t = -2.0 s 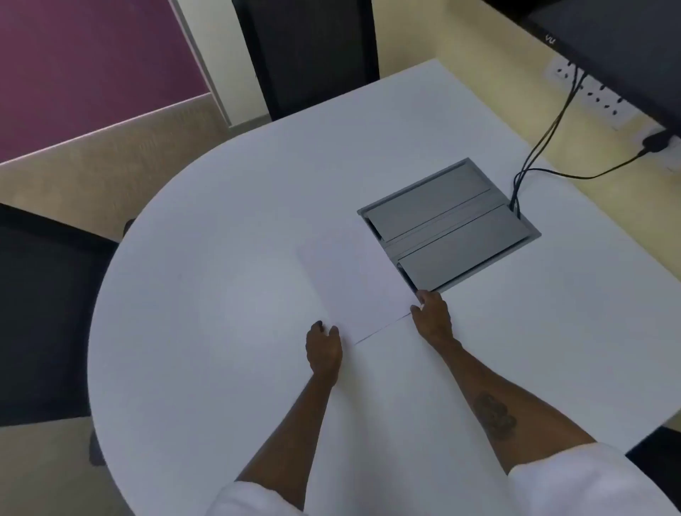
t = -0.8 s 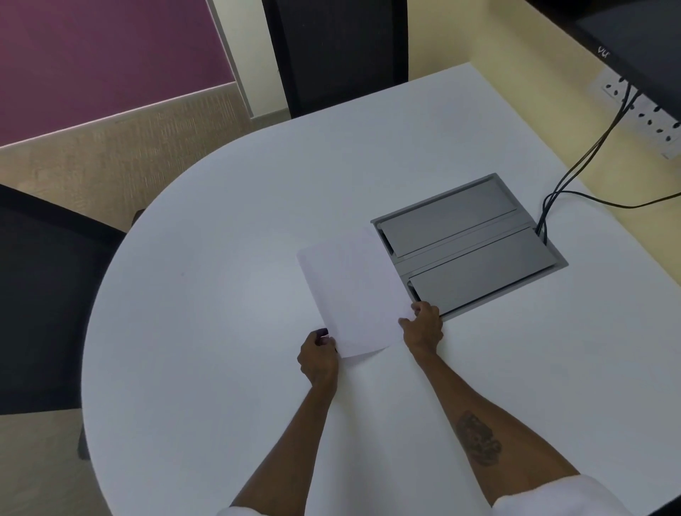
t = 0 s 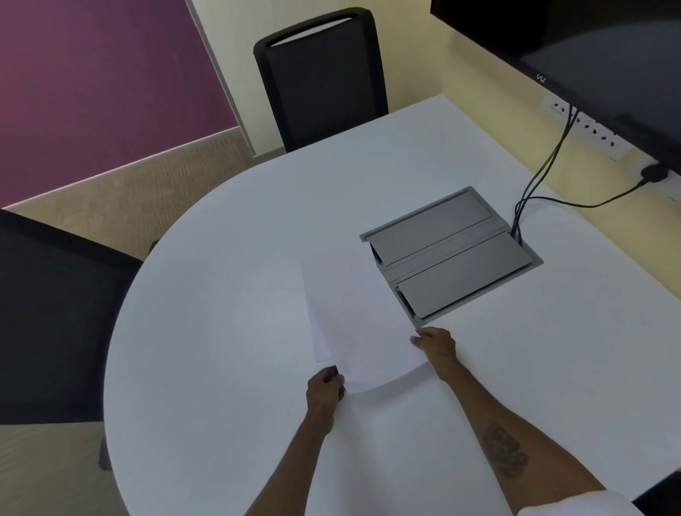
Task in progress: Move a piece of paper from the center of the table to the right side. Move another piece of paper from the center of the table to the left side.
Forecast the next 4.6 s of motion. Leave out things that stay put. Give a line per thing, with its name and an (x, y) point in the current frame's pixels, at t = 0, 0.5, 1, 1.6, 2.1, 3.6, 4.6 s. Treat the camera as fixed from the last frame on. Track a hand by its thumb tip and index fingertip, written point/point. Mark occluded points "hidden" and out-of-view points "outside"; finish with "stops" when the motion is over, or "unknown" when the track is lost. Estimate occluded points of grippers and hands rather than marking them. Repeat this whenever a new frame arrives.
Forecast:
white sheet of paper: (362, 316) (427, 341) (509, 358) (515, 364) (519, 367) (536, 364) (536, 364)
white sheet of paper: (321, 338) (321, 338) (321, 338) (321, 338) (321, 338) (321, 338) (344, 297)
small purple object: (333, 371) (391, 391) (488, 407) (496, 410) (497, 411) (337, 353) (313, 346)
left hand: (340, 384)/(345, 380) (408, 398)/(413, 388) (499, 418)/(504, 410) (512, 417)/(508, 412) (513, 416)/(510, 416) (343, 354)/(341, 352) (322, 347)/(321, 343)
right hand: (413, 339)/(418, 333) (486, 361)/(488, 356) (574, 377)/(572, 372) (582, 376)/(582, 370) (586, 375)/(586, 372) (415, 339)/(417, 331) (396, 325)/(397, 320)

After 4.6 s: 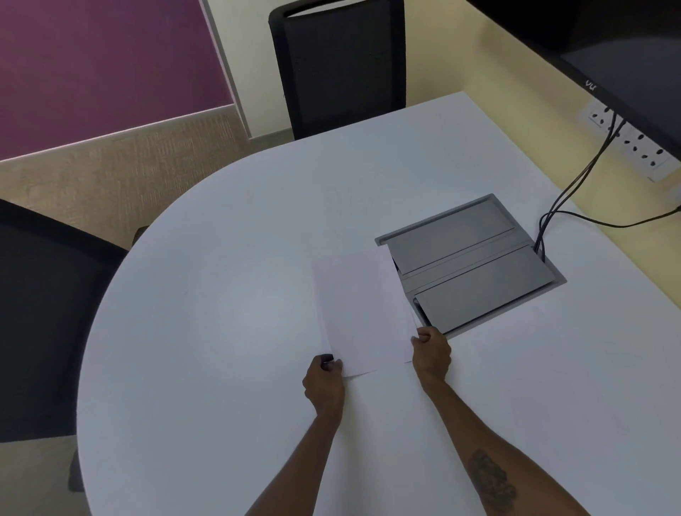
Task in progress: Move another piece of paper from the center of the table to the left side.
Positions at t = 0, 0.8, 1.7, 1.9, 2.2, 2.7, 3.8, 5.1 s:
white sheet of paper: (364, 311) (360, 306) (278, 368) (248, 398) (188, 405) (175, 339) (229, 321) (233, 322)
small purple object: (326, 362) (308, 360) (172, 406) (126, 435) (45, 445) (52, 339) (172, 274) (177, 272)
left hand: (336, 364)/(334, 359) (316, 361)/(318, 357) (173, 420)/(181, 410) (127, 449)/(138, 437) (47, 459)/(63, 446) (51, 347)/(64, 343) (169, 281)/(174, 282) (175, 277)/(181, 279)
right hand: (416, 343)/(418, 337) (410, 346)/(411, 342) (294, 467)/(304, 450) (261, 499)/(272, 483) outside/(195, 513) (146, 431)/(155, 431) (190, 368)/(189, 370) (185, 364)/(183, 368)

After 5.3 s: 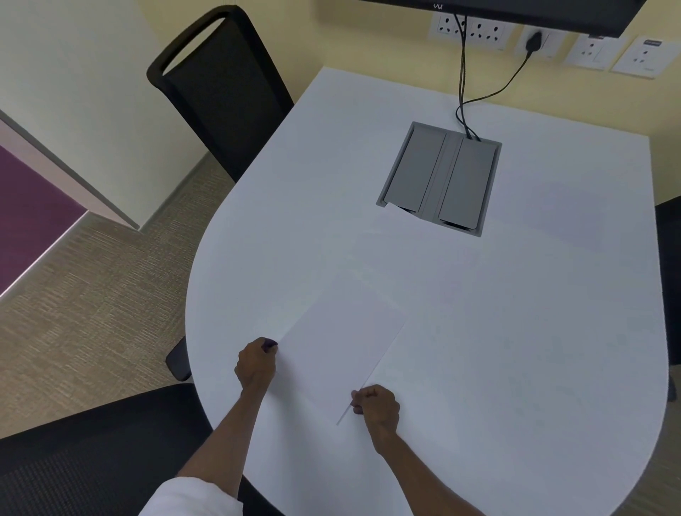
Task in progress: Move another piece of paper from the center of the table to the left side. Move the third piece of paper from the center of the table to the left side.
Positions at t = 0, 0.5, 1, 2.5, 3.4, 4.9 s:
white sheet of paper: (418, 251) (418, 251) (418, 251) (418, 251) (426, 258) (266, 351)
small purple object: (269, 345) (264, 358) (316, 373) (426, 308) (428, 300) (129, 491)
left hand: (271, 348)/(275, 348) (262, 360)/(267, 355) (321, 374)/(326, 373) (448, 301)/(432, 311) (438, 300)/(435, 297) (134, 504)/(143, 481)
right hand: (356, 397)/(357, 402) (357, 404)/(359, 414) (410, 372)/(412, 361) (472, 252)/(473, 242) (488, 262)/(485, 255) (325, 473)/(326, 449)

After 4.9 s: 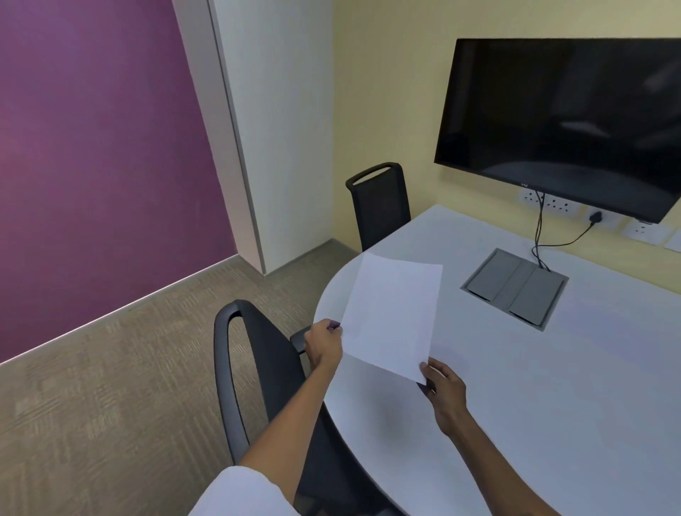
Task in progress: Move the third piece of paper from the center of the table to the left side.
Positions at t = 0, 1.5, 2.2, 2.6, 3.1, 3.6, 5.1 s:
white sheet of paper: (390, 314) (327, 231) (366, 212) (397, 206) (430, 219) (438, 240) (436, 248)
small purple object: (333, 326) (288, 224) (339, 202) (374, 194) (417, 201) (433, 218) (434, 226)
left hand: (335, 330)/(337, 327) (286, 225)/(290, 225) (339, 202)/(342, 204) (373, 195)/(375, 197) (416, 201)/(417, 204) (431, 219)/(431, 222) (432, 227)/(432, 229)
right hand: (421, 368)/(421, 364) (313, 258)/(315, 255) (350, 231)/(352, 230) (374, 222)/(375, 223) (403, 227)/(402, 225) (412, 238)/(411, 239) (413, 241)/(409, 241)

